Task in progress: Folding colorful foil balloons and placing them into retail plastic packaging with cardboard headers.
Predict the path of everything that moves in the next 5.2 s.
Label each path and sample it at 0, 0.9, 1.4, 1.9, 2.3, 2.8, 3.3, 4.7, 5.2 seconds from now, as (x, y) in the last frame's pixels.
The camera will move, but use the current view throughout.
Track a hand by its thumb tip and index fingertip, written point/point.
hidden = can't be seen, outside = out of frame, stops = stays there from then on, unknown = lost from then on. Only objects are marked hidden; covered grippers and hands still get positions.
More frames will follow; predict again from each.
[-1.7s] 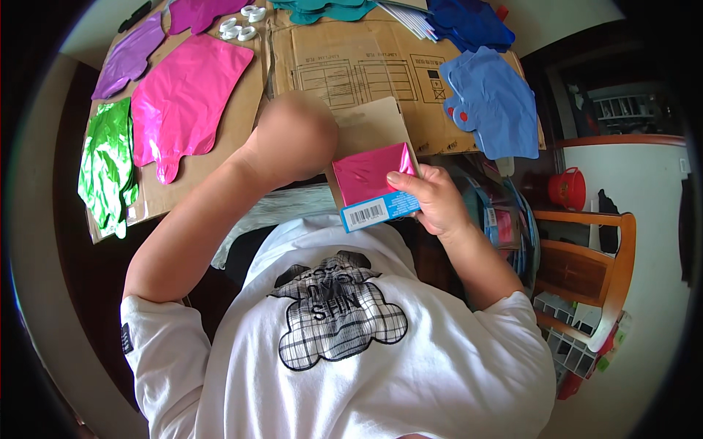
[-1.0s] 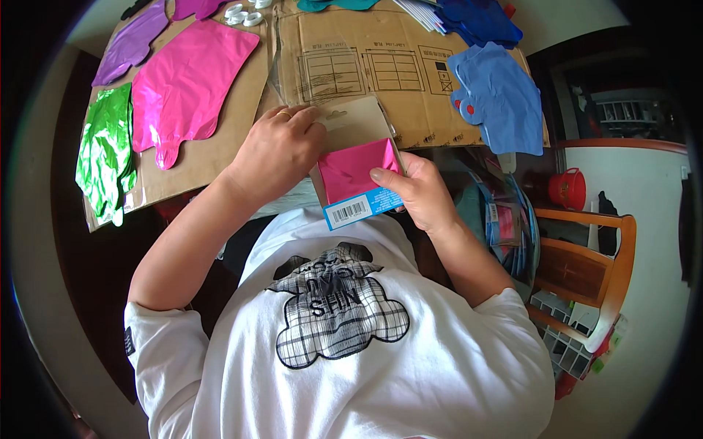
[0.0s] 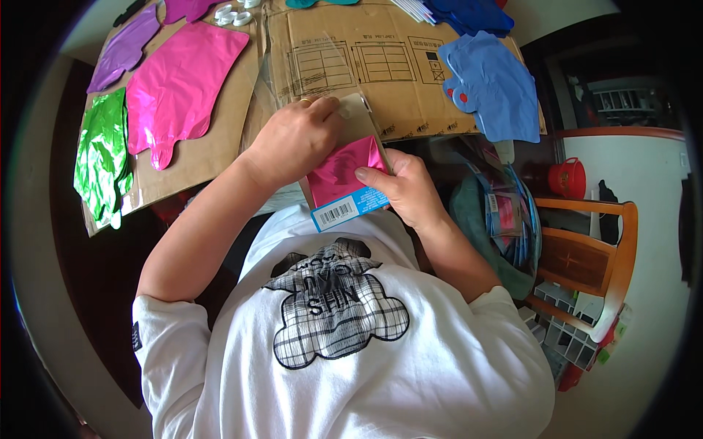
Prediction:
cardboard card with folded pink foil balloon: (345, 164) (337, 167) (334, 168) (336, 170) (332, 167) (342, 173) (328, 177) (323, 173) (311, 170)
clear plastic packaging bag: (308, 68) (301, 76) (301, 75) (304, 75) (299, 76) (320, 93) (305, 103) (301, 109) (289, 111)
left hand: (326, 130)/(330, 121) (319, 151)/(325, 137) (317, 143)/(322, 131) (315, 147)/(315, 139) (306, 141)/(315, 121) (271, 184)/(257, 160) (296, 175)/(314, 156) (292, 176)/(291, 155) (288, 169)/(292, 162)
right hand: (359, 170)/(357, 168) (349, 173)/(355, 158) (345, 174)/(349, 168) (345, 176)/(350, 153) (343, 174)/(347, 160) (364, 178)/(365, 161) (353, 179)/(353, 146) (347, 178)/(347, 152) (334, 175)/(336, 157)

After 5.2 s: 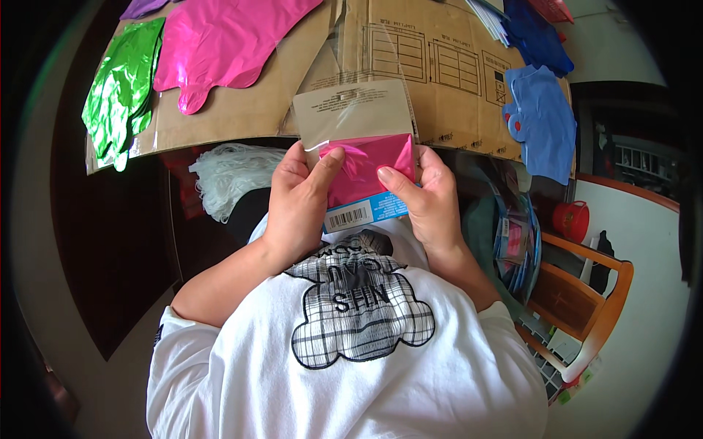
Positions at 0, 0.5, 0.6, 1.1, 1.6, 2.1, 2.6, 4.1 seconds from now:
cardboard card with folded pink foil balloon: (361, 156) (356, 156) (361, 153) (383, 150) (367, 147) (366, 137) (366, 125) (361, 102)
clear plastic packaging bag: (354, 88) (352, 91) (356, 88) (365, 84) (365, 98) (364, 99) (363, 97) (357, 92)
left hand: (339, 149)/(342, 142) (316, 157)/(292, 131) (342, 148)/(347, 122) (370, 138)/(377, 124) (318, 156)/(305, 154) (356, 167)/(361, 154) (339, 134)/(366, 136) (336, 149)/(348, 151)
right hand: (384, 168)/(388, 149) (376, 169)/(381, 154) (375, 171)/(383, 154) (378, 168)/(387, 150) (387, 161)/(387, 147) (385, 155)/(404, 142) (391, 174)/(384, 149) (390, 149)/(379, 124)

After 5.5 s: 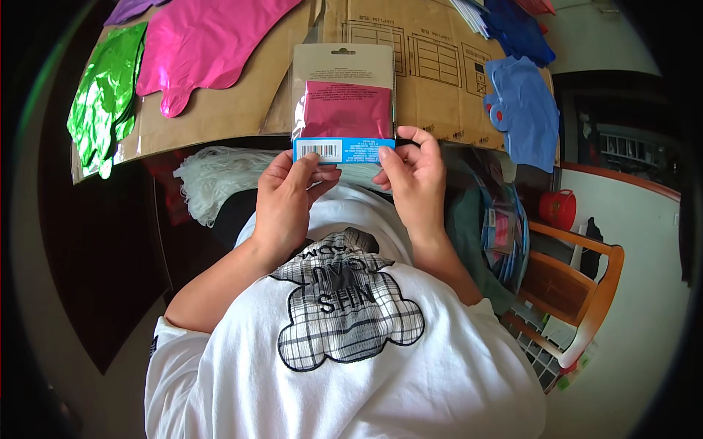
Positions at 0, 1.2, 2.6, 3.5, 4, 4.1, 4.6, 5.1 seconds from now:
cardboard card with folded pink foil balloon: (345, 104) (364, 95) (370, 96) (362, 110) (363, 106) (360, 106) (364, 107) (360, 103)
clear plastic packaging bag: (345, 99) (362, 86) (370, 88) (362, 107) (363, 106) (360, 106) (364, 107) (360, 103)
left hand: (309, 155)/(316, 155) (374, 138)/(384, 127) (382, 145)/(407, 130) (333, 163)/(336, 148) (335, 161)/(337, 149) (334, 161)/(335, 153) (341, 163)/(347, 163) (346, 165)/(349, 166)
right hand: (381, 151)/(397, 133) (390, 148)/(399, 131) (394, 151)/(402, 133) (400, 146)/(399, 142) (400, 160)/(388, 162) (400, 160)/(388, 161) (400, 160)/(390, 156) (398, 154)/(390, 153)

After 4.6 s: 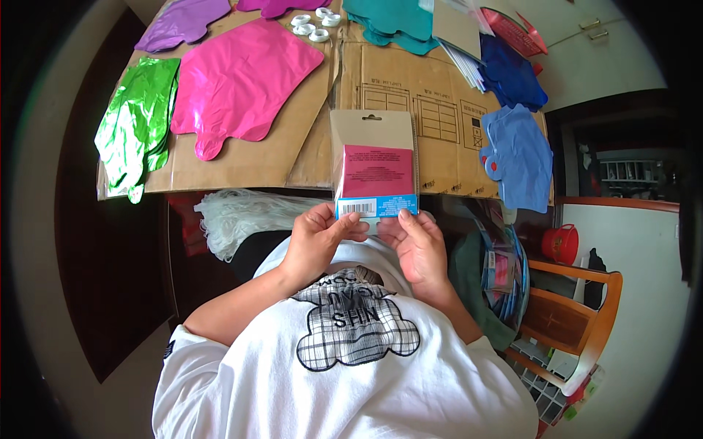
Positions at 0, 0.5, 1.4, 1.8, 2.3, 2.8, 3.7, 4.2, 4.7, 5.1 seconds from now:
cardboard card with folded pink foil balloon: (373, 165) (370, 161) (385, 140) (365, 160) (377, 152) (391, 203) (385, 211) (376, 194) (358, 167) (346, 154)
clear plastic packaging bag: (373, 165) (370, 161) (385, 141) (365, 160) (377, 152) (391, 203) (385, 211) (376, 194) (358, 168) (346, 154)
left hand: (354, 214)/(359, 214) (358, 217)/(360, 216) (330, 120)/(300, 78) (351, 212)/(342, 186) (368, 204)/(356, 170) (341, 194)/(350, 168) (354, 221)/(351, 179) (347, 201)/(353, 179) (354, 219)/(354, 204) (344, 204)/(348, 200)
right hand: (404, 212)/(396, 208) (403, 207)/(396, 206) (443, 177)/(451, 169) (407, 198)/(400, 203) (402, 201)/(398, 194) (419, 189)/(419, 178) (416, 201)/(417, 185) (414, 193)/(422, 188) (394, 208)/(387, 207) (449, 120)/(450, 122)

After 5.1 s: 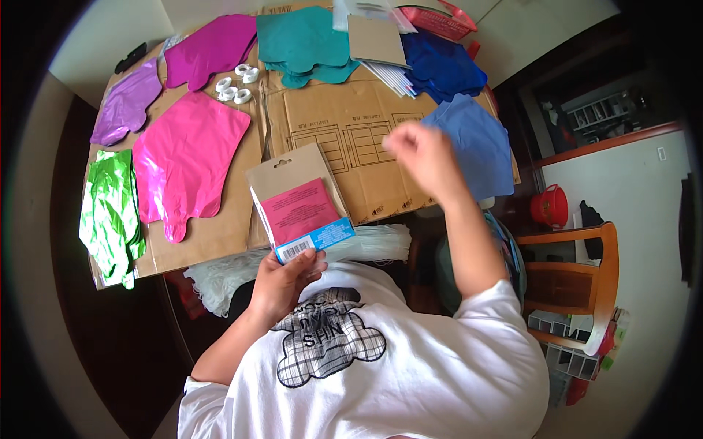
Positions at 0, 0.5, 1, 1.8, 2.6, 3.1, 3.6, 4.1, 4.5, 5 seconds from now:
cardboard card with folded pink foil balloon: (299, 204) (305, 200) (306, 198) (306, 198) (310, 191) (309, 187) (309, 186) (309, 183) (311, 184) (316, 175)
clear plastic packaging bag: (299, 204) (305, 200) (305, 199) (307, 196) (309, 191) (309, 187) (309, 185) (309, 182) (311, 183) (315, 175)
thin translucent plastic straw: hidden (378, 91) (369, 218) (376, 257) (353, 204) (343, 181) (342, 179) (341, 177) (356, 180) (356, 180)
left hand: (308, 250)/(312, 245) (313, 246)/(317, 242) (315, 257)/(302, 249) (329, 231)/(329, 224) (341, 231)/(337, 223) (340, 229)/(338, 223) (339, 227)/(338, 222) (338, 227)/(339, 220) (341, 229)/(345, 216) (346, 219)/(350, 199)
right hand: (389, 142)/(391, 144) (402, 107)/(408, 106) (398, 238)/(401, 233) (403, 264)/(408, 259) (373, 234)/(366, 218) (366, 218)/(359, 194) (366, 217)/(362, 201) (363, 217)/(364, 211) (370, 232)/(365, 212) (383, 217)/(387, 212)

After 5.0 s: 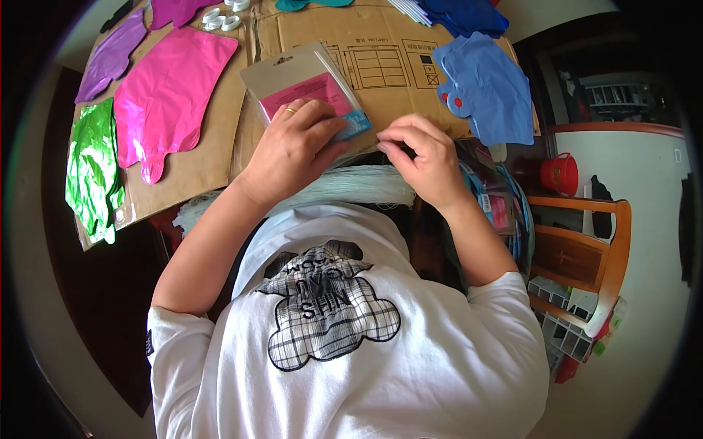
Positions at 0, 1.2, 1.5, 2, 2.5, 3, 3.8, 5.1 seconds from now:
cardboard card with folded pink foil balloon: (302, 93) (315, 98) (316, 98) (316, 99) (318, 100) (316, 100) (316, 100) (315, 116)
clear plastic packaging bag: (302, 93) (315, 98) (316, 98) (316, 99) (318, 100) (316, 100) (316, 100) (315, 116)
left hand: (340, 146)/(345, 122) (338, 146)/(353, 130) (339, 147)/(353, 131) (338, 146)/(352, 131) (335, 149)/(353, 134) (337, 147)/(352, 132) (338, 148)/(350, 136) (290, 207)/(301, 165)
right hand: (385, 145)/(389, 138) (389, 152)/(393, 146) (394, 156)/(398, 147) (392, 151)/(394, 149) (368, 221)/(378, 215) (372, 214)/(393, 172) (356, 252)/(356, 251) (403, 173)/(412, 152)

